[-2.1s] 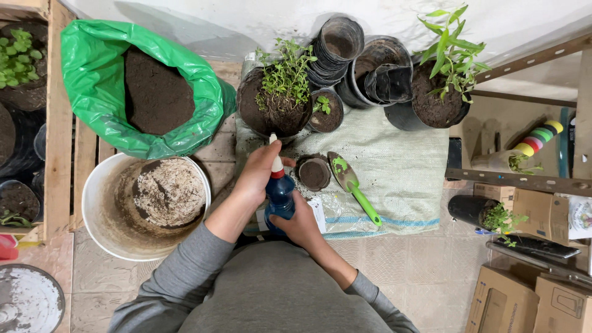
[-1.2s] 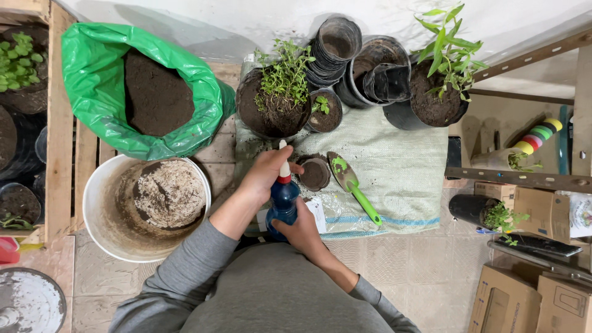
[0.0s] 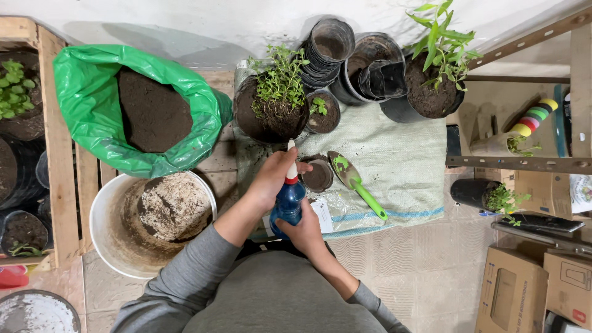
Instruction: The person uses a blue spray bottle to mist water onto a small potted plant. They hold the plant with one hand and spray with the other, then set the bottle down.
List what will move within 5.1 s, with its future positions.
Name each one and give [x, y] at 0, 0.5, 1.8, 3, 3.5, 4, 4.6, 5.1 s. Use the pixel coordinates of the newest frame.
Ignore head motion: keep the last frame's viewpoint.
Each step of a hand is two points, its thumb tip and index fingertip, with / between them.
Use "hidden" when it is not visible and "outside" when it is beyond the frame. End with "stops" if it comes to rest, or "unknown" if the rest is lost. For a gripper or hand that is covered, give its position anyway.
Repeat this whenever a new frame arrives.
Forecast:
blue spray bottle: [290, 195] [289, 195] [294, 194] [290, 194] [286, 181] [297, 189] stops
left hand: [294, 148]/[295, 162] [295, 152]/[294, 161] [299, 147]/[299, 161] [294, 146]/[296, 162] [304, 198]/[292, 181] [314, 201]/[300, 185] [315, 206]/[301, 191] [312, 202]/[295, 188]
right hand: [272, 221]/[287, 203] [276, 221]/[291, 199] [278, 221]/[293, 201] [272, 219]/[287, 200] [293, 209]/[296, 180] [300, 153]/[294, 155] [296, 154]/[293, 158] [295, 149]/[293, 158]

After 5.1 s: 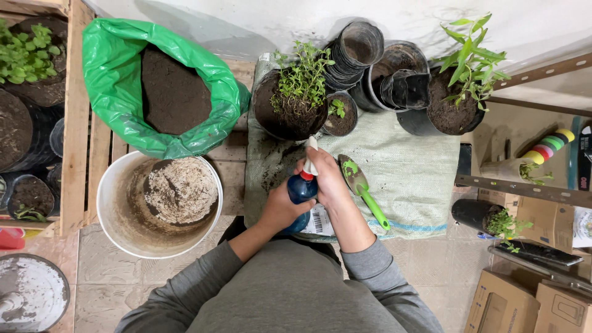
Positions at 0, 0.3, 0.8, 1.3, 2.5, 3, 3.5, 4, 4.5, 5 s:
blue spray bottle: [302, 188] [302, 188] [301, 188] [300, 189] [294, 187] [291, 189] [287, 188] [291, 189] [295, 190] [298, 187]
left hand: [317, 202]/[301, 187] [317, 201]/[301, 186] [313, 203]/[301, 187] [312, 204]/[301, 187] [310, 200]/[296, 185] [310, 199]/[294, 183] [305, 197]/[289, 182] [309, 200]/[294, 185] [312, 201]/[297, 184] [313, 199]/[299, 184]
right hand: [307, 147]/[304, 156] [305, 150]/[301, 156] [306, 149]/[303, 155] [306, 148]/[304, 154] [291, 147]/[292, 153] [287, 148]/[285, 153] [281, 147]/[279, 151] [287, 147]/[285, 153] [291, 149]/[289, 154] [295, 152]/[296, 154]

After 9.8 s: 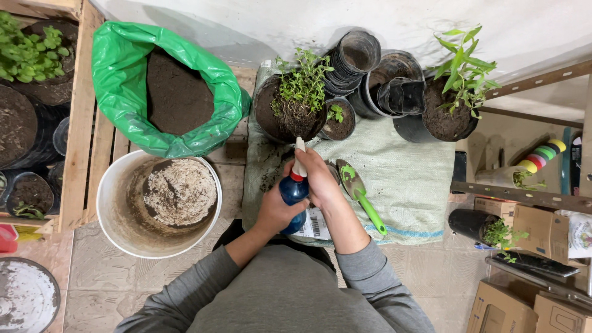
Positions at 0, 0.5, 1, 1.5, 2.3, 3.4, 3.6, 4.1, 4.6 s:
left hand: [313, 202]/[298, 183] [307, 201]/[292, 184] [302, 203]/[287, 188] [309, 205]/[294, 186] stops
right hand: [295, 151]/[292, 159] [284, 155]/[285, 159] [281, 155]/[282, 159] [297, 153]/[293, 159] [300, 155]/[297, 160] [303, 153]/[313, 149] [310, 146]/[314, 148] [305, 148]/[313, 151] [305, 151]/[312, 150]

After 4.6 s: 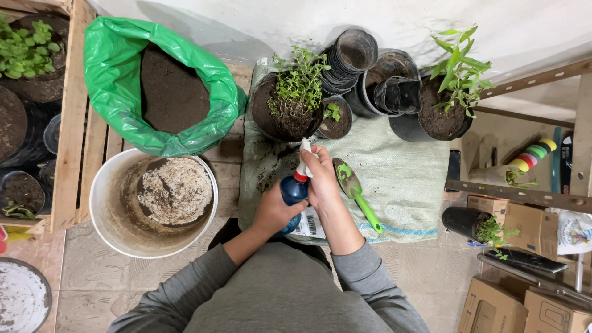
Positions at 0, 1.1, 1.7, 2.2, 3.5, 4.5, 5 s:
right hand: [303, 150]/[309, 150] [290, 149]/[298, 152] [307, 147]/[312, 151] [311, 145]/[315, 151] [294, 147]/[292, 157] stops

